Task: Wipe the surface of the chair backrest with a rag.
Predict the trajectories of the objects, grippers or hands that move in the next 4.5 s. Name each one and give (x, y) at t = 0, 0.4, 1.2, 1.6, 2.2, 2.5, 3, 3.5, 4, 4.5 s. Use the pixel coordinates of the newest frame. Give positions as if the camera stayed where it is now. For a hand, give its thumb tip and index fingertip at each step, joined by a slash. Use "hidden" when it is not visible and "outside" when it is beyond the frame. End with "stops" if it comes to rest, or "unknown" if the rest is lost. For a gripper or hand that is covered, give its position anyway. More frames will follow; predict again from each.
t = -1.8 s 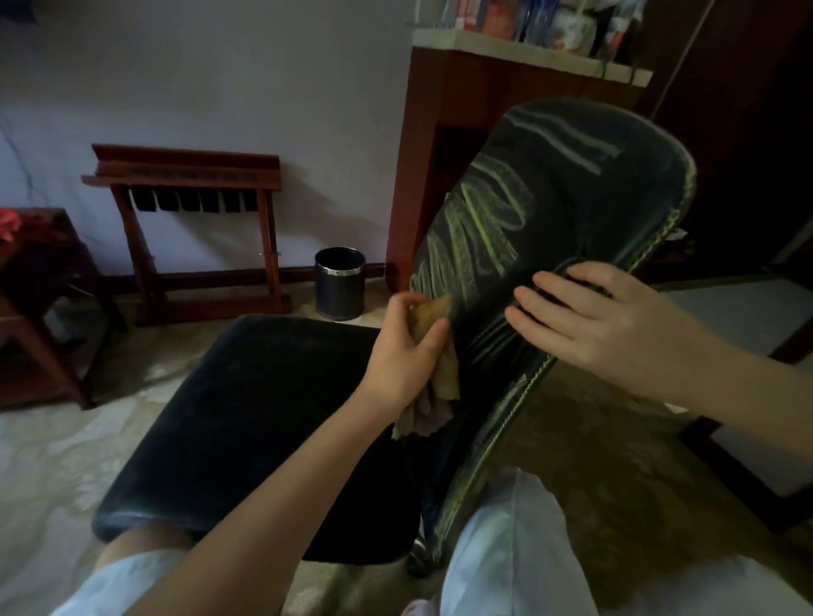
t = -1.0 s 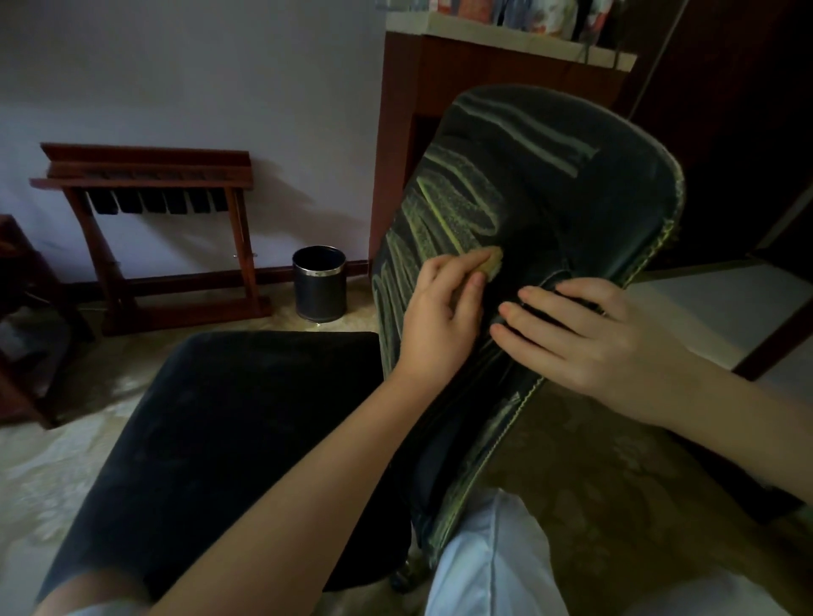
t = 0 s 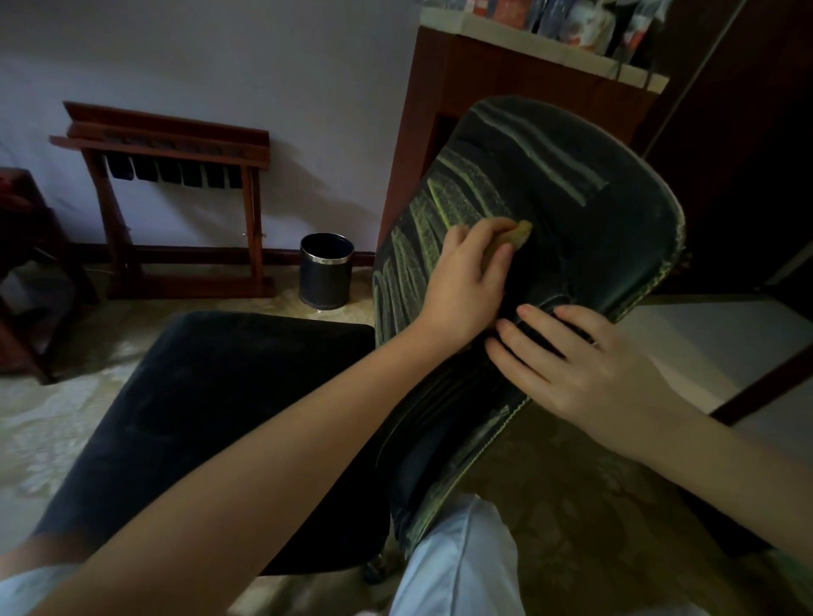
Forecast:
tan cloth rag: (503, 248) (440, 307) (516, 260) (501, 205) (488, 276) (490, 291) (464, 216) (445, 306) (462, 265) (443, 246)
left hand: (502, 246)/(507, 224) (443, 301)/(454, 284) (528, 250)/(541, 232) (513, 193)/(522, 184) (496, 278)/(507, 263) (494, 295)/(509, 276) (471, 210)/(476, 201) (450, 298)/(460, 283) (472, 261)/(475, 235) (449, 243)/(451, 231)
right hand: (526, 343)/(502, 330) (531, 346)/(503, 331) (543, 311)/(527, 297) (535, 320)/(520, 303) (539, 322)/(519, 305) (539, 318)/(523, 304) (538, 316)/(518, 308) (541, 316)/(520, 308) (509, 334)/(481, 305) (511, 340)/(484, 317)

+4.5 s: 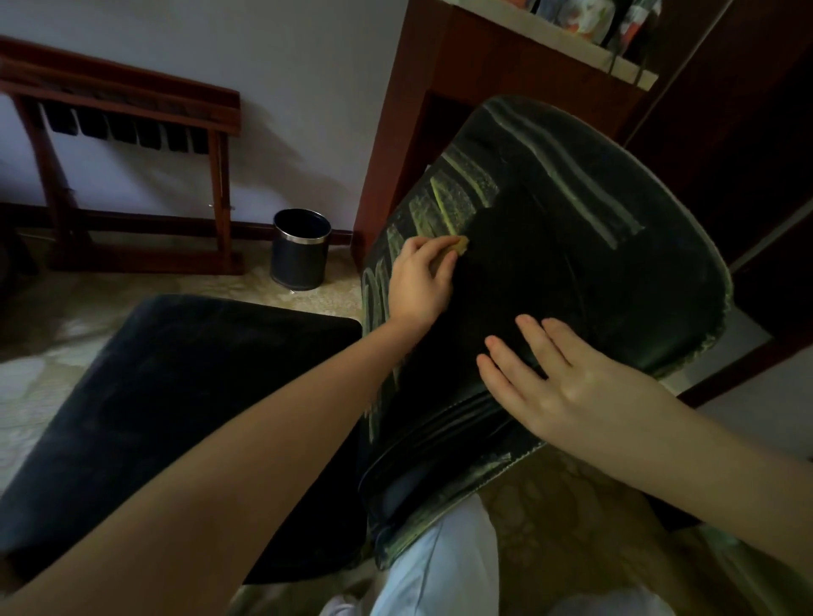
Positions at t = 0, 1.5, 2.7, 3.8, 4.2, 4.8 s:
tan cloth rag: (446, 255) (388, 355) (380, 379) (445, 359) (372, 426) (398, 325)
left hand: (453, 253)/(455, 238) (391, 345)/(396, 334) (383, 371)/(387, 353) (448, 352)/(460, 330) (371, 395)/(381, 382) (397, 321)/(402, 307)
right hand: (529, 379)/(496, 346) (527, 368)/(498, 348) (533, 378)/(502, 345) (547, 407)/(482, 348) (413, 434)/(385, 368) (405, 439)/(402, 373)

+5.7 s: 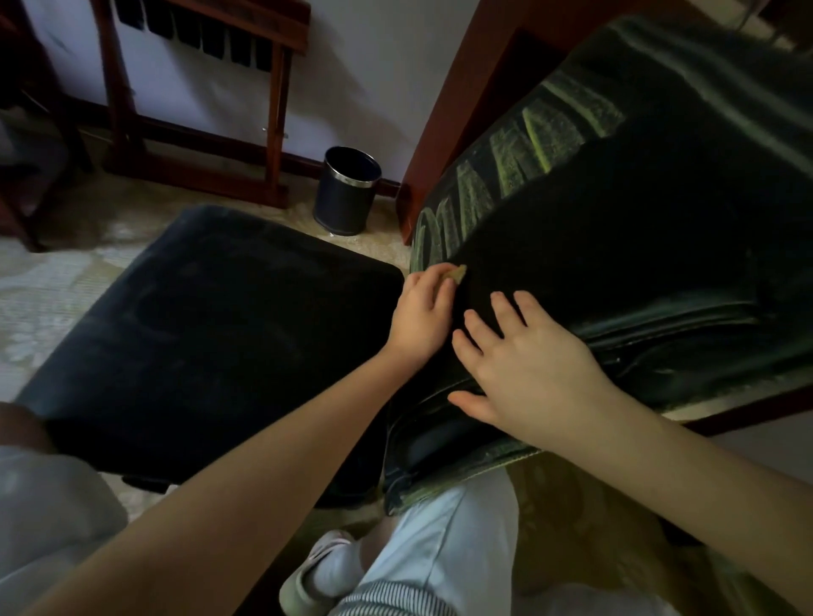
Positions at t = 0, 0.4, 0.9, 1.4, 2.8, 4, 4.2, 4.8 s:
tan cloth rag: (448, 282) (401, 333) (404, 396) (418, 289) (402, 361) (408, 360) (405, 390) (399, 335)
left hand: (448, 277)/(455, 265) (407, 320)/(415, 316) (424, 329)/(436, 316) (418, 281)/(424, 273) (399, 340)/(408, 340) (406, 346)/(412, 343) (401, 371)/(411, 365) (391, 321)/(394, 316)
right hand: (439, 391)/(446, 314) (437, 394)/(440, 316) (414, 393)/(423, 319) (403, 386)/(410, 343) (394, 373)/(403, 342) (386, 386)/(387, 355) (385, 386)/(383, 355) (402, 388)/(430, 387)

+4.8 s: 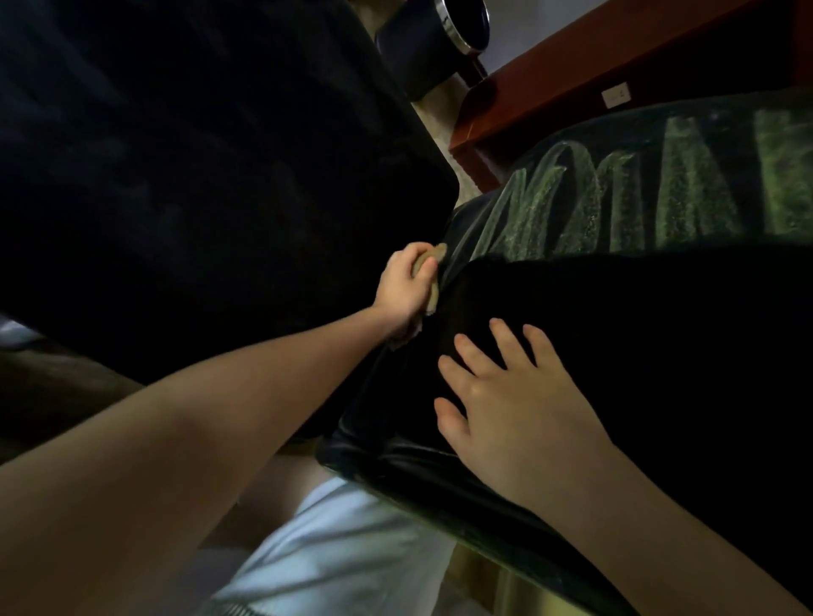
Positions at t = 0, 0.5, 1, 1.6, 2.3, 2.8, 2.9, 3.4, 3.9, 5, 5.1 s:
tan cloth rag: (429, 282) (409, 373) (436, 298) (423, 301) (335, 420) (403, 379) (401, 382) (367, 412) (372, 475) (361, 481) (370, 454)
left hand: (431, 260)/(436, 255) (416, 355)/(431, 348) (439, 278)/(441, 262) (424, 299)/(428, 281) (359, 413)/(346, 418) (399, 379)/(412, 346) (393, 378)/(407, 347) (367, 393)/(371, 380) (389, 416)/(404, 408) (382, 436)/(386, 438) (388, 415)/(391, 414)
right hand: (446, 403)/(463, 400) (429, 387)/(430, 328) (428, 380)/(429, 333) (430, 385)/(431, 334) (430, 385)/(433, 343) (428, 385)/(429, 339) stops

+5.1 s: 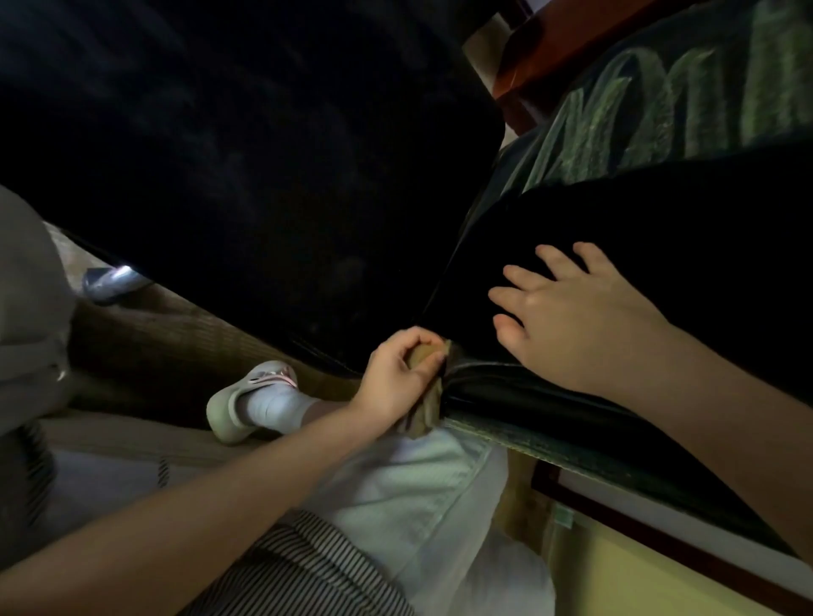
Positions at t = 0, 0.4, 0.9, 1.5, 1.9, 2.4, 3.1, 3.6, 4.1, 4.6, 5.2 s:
tan cloth rag: (424, 387) (405, 393) (414, 401) (454, 404) (632, 401) (443, 400) outside outside outside outside outside
left hand: (440, 352)/(443, 350) (426, 377)/(425, 375) (434, 352)/(437, 359) (496, 368)/(500, 354) (729, 396)/(764, 366) (473, 358)/(484, 358) outside outside outside outside outside
right hand: (487, 306)/(481, 272) (488, 306)/(480, 272) (488, 306)/(479, 271) (529, 357)/(523, 296) (727, 465)/(772, 313) (709, 480)/(781, 378) outside outside unknown

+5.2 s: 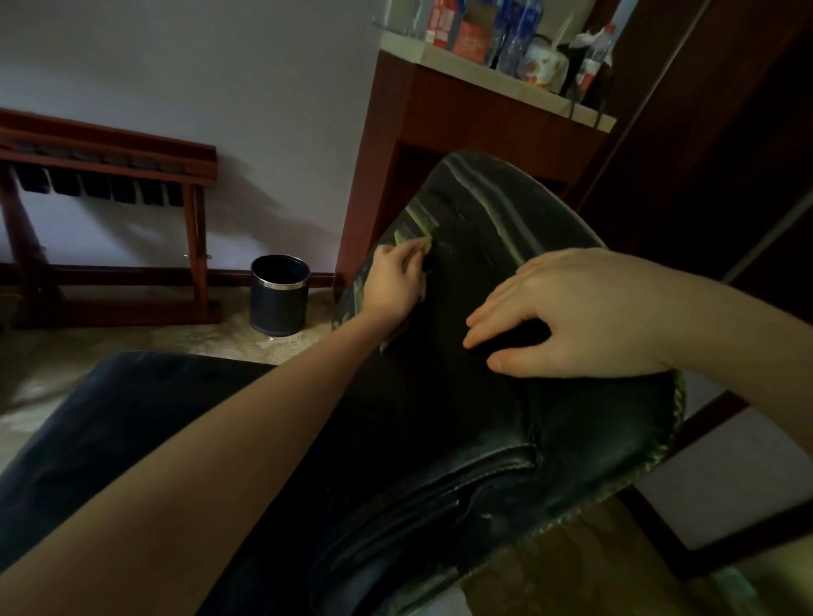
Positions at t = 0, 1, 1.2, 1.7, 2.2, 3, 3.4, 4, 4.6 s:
tan cloth rag: (413, 279) (415, 289) (390, 345) (410, 356) (452, 258) (464, 377) (458, 258) (515, 258) (477, 275)
left hand: (419, 251)/(423, 238) (424, 260)/(426, 246) (402, 308)/(403, 292) (453, 294)/(465, 273) (491, 194)/(490, 188) (523, 325)/(540, 317) (508, 179)/(499, 176) (540, 225)/(558, 204) (505, 201)/(516, 190)
right hand: (481, 357)/(434, 340) (474, 349)/(435, 338) (476, 354)/(434, 343) (470, 330)/(435, 312) (532, 377)/(517, 366) (553, 370)/(513, 349) (600, 266)/(597, 219) (606, 271)/(602, 219) (674, 337)/(654, 281)

